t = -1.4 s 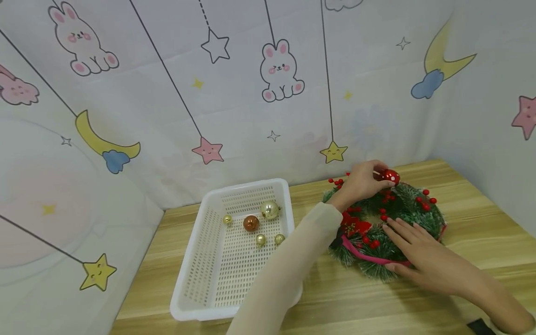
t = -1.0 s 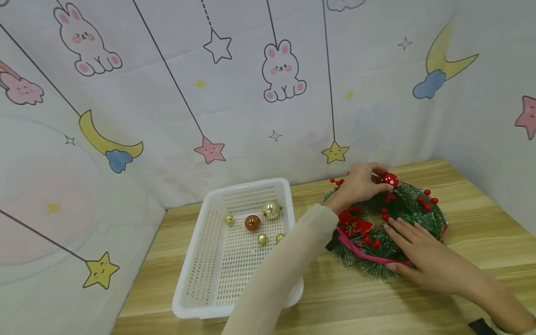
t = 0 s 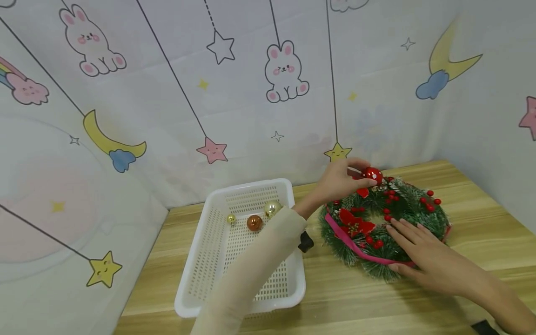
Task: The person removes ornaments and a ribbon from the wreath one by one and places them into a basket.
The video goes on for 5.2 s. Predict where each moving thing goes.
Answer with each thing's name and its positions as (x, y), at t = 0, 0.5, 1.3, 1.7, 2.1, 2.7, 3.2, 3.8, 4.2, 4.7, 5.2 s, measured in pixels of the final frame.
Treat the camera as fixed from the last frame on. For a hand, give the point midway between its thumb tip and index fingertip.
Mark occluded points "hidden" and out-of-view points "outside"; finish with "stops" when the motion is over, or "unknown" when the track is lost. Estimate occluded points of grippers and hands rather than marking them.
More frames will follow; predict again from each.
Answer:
red ball ornament with white dots: (373, 177) (358, 184) (304, 209) (274, 211) (253, 223) (250, 236) (246, 242) stops
left hand: (366, 175) (353, 182) (299, 209) (270, 210) (250, 222) (247, 234) (244, 240) (245, 235) (256, 234) (271, 231) (294, 229)
right hand: (379, 244) (379, 244) (379, 243) (380, 243) (380, 243) (380, 243) (380, 243) (379, 243) (381, 237) (410, 216) (444, 204)

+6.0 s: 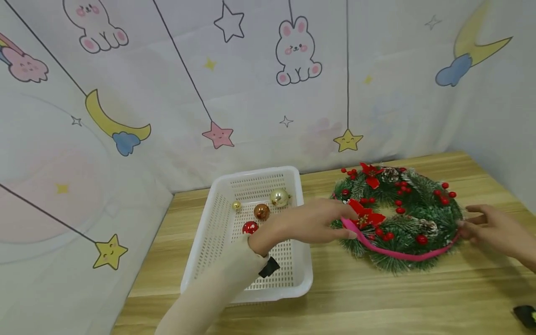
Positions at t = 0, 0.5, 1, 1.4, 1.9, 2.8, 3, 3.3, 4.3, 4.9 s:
pink satin ribbon: (405, 257) (407, 255) (417, 254) (428, 243) (430, 197) (385, 165) (368, 151) (365, 149) (325, 142) (292, 128)
left hand: (351, 228) (365, 246) (370, 256) (376, 256) (372, 256) (376, 195) (352, 155) (355, 151) (317, 131) (280, 102)

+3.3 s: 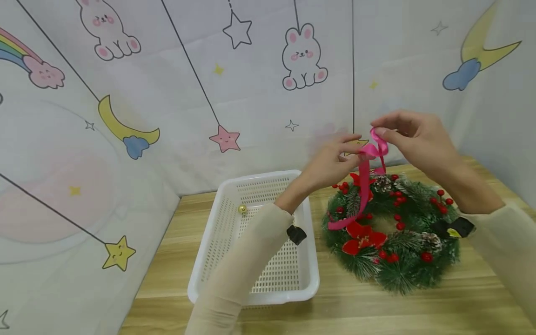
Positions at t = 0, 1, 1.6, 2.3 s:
pink satin ribbon: (371, 152) (330, 146) (298, 131) (256, 90)
left hand: (361, 155) (323, 134) (286, 106) (246, 53)
right hand: (367, 131) (394, 219) (403, 222) (405, 221)

